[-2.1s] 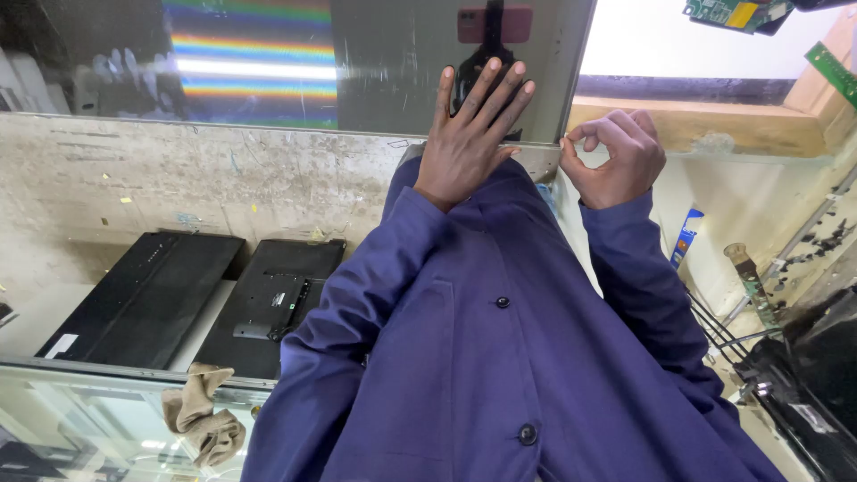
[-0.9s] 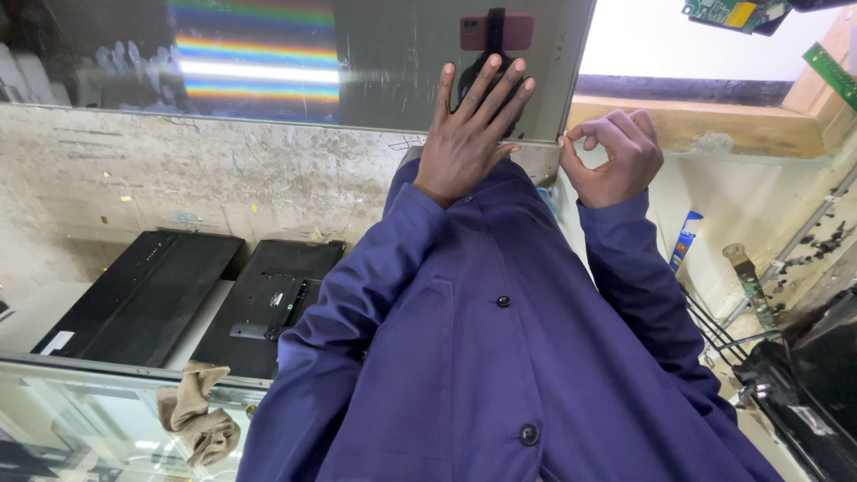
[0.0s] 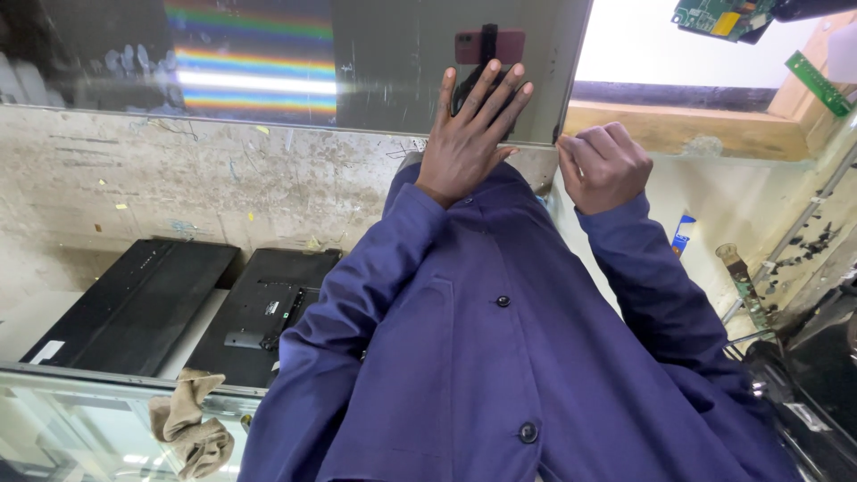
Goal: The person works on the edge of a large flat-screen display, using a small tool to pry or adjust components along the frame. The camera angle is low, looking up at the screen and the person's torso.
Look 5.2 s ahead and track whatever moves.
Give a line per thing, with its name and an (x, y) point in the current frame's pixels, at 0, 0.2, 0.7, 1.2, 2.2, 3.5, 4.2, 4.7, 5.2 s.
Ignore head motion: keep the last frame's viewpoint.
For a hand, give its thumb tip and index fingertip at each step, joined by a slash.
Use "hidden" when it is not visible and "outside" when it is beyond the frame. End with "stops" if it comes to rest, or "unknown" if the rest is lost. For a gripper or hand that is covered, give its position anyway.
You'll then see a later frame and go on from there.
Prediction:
left hand: (512, 150)/(533, 86) (513, 151)/(532, 86) (515, 150)/(533, 86) (513, 150)/(534, 86) (515, 151)/(533, 88) (512, 152)/(532, 89) (511, 152)/(531, 89) (534, 163)/(531, 89) (571, 148)/(566, 151)
right hand: (564, 131)/(568, 152) (573, 139)/(573, 160) (572, 132)/(571, 144) (563, 133)/(568, 146) (565, 143)/(568, 155) (567, 138)/(565, 145) (572, 141)/(566, 147) (573, 148)/(570, 155) (569, 152)/(570, 155)

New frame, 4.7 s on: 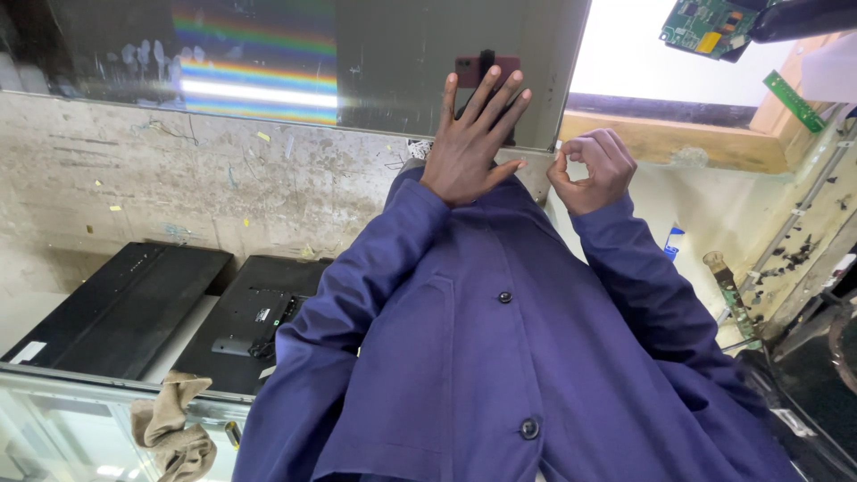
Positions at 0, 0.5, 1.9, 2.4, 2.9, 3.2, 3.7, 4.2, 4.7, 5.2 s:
small thin prying blade: (560, 146) (564, 150) (561, 151) (561, 143) (561, 155) (578, 140) (567, 136) (578, 126) (576, 117) (587, 99)
left hand: (531, 163)/(530, 92) (567, 148)/(562, 152) (566, 142)/(568, 137) (566, 153)/(569, 156) (569, 135)/(574, 125) (573, 135)/(577, 137) (556, 132)/(577, 121) (584, 121)/(588, 120) (562, 106)/(584, 95) (594, 98)/(594, 98)
right hand: (569, 151)/(566, 156) (565, 154)/(566, 157) (558, 159)/(558, 160) (569, 139)/(561, 146) (561, 157)/(562, 162) (589, 127)/(578, 165) (568, 135)/(568, 139) (601, 109)/(578, 120) (579, 118)/(577, 121) (601, 95)/(587, 100)

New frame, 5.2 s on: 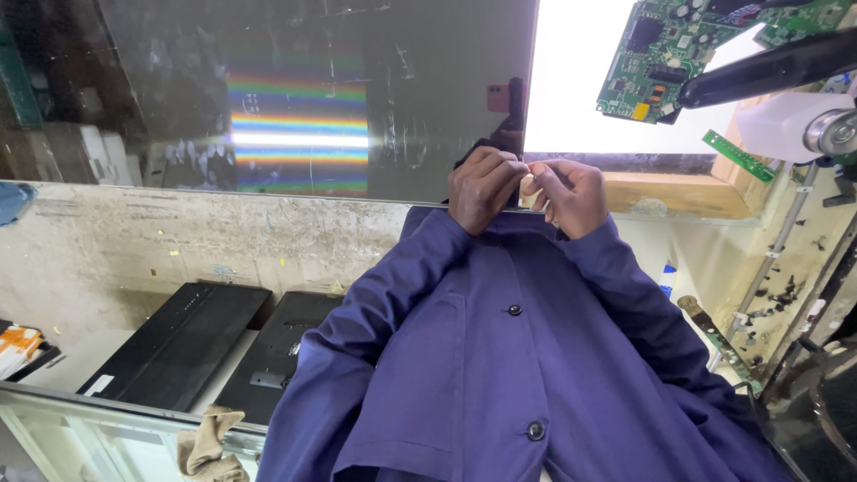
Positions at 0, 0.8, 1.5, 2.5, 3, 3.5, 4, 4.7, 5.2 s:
small thin prying blade: (526, 169) (519, 170) (524, 146) (537, 158) (539, 157) (526, 125) (527, 109) hidden hidden
left hand: (526, 171)/(527, 171) (516, 162)/(512, 148) (532, 178)/(539, 178) (520, 132)/(519, 135) (517, 133)/(519, 124) (507, 112)/(507, 112) (508, 115)/(507, 115) (509, 123)/(503, 124) (512, 120)/(508, 123)
right hand: (536, 166)/(528, 169) (528, 169)/(528, 176) (527, 144)/(529, 146) (538, 150)/(543, 147) (540, 148)/(544, 147) (530, 126)/(527, 125) (524, 129)/(531, 126) (518, 139)/(528, 130) (520, 140)/(529, 126)

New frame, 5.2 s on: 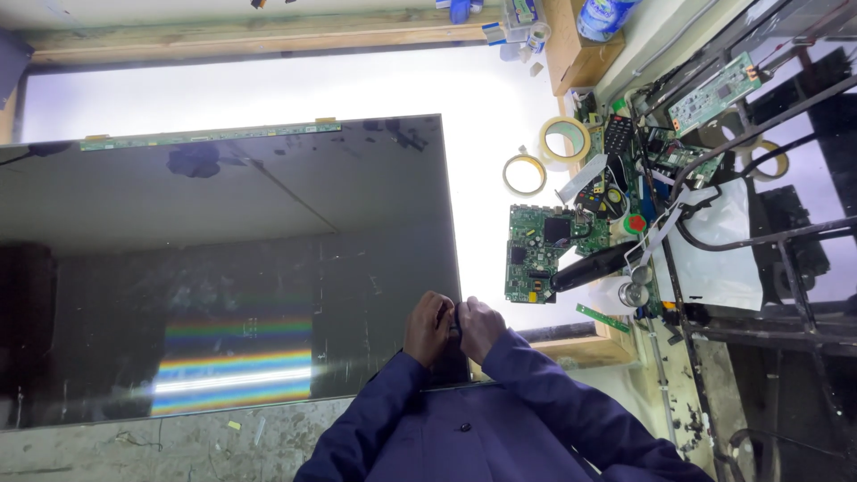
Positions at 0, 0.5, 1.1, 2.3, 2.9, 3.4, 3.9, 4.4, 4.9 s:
small thin prying blade: hidden hidden hidden (463, 311) (457, 330) (421, 361) (366, 403) (429, 347) (459, 310)
left hand: (452, 309)/(450, 311) (452, 309)/(451, 310) (456, 320)/(455, 316) (458, 308)/(458, 311) (452, 330)/(453, 327) (423, 363)/(422, 356) (363, 395)/(370, 396) outside (267, 453)/(247, 444)
right hand: (460, 327)/(464, 317) (458, 328)/(460, 320) (461, 322)/(466, 321) (465, 313)/(463, 312) (460, 318)/(457, 332) (421, 354)/(420, 359) (369, 402)/(363, 400) (430, 347)/(427, 342) (463, 309)/(464, 311)

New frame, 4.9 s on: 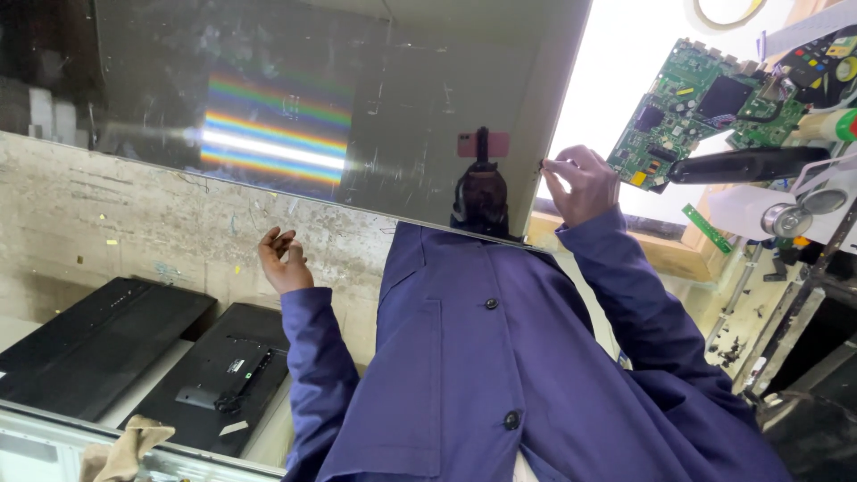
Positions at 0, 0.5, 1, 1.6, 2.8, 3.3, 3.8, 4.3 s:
left hand: (297, 245)/(278, 231) (402, 167)/(414, 160) (509, 149)/(523, 149) (508, 151)/(521, 149) (510, 154)/(521, 153) (509, 151)/(523, 151) (518, 154)/(526, 154) (550, 165)/(543, 166)

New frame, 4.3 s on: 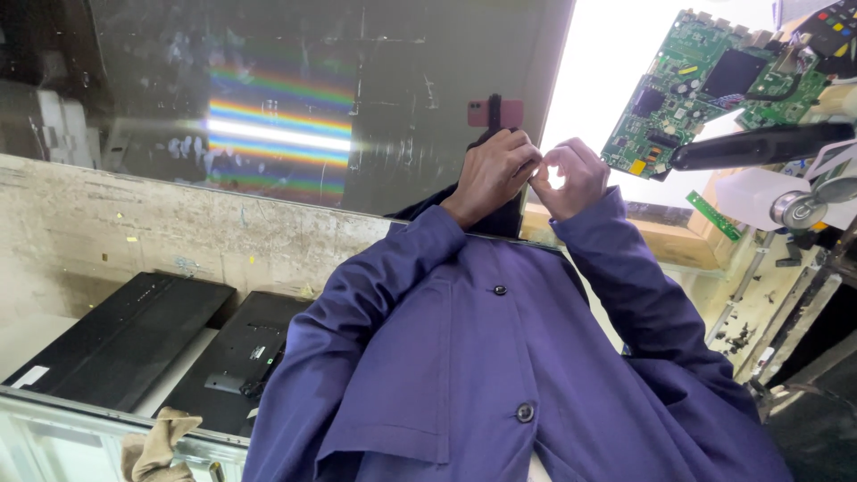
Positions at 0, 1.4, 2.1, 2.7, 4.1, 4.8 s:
left hand: (540, 164)/(533, 164) (529, 142)/(529, 148) stops

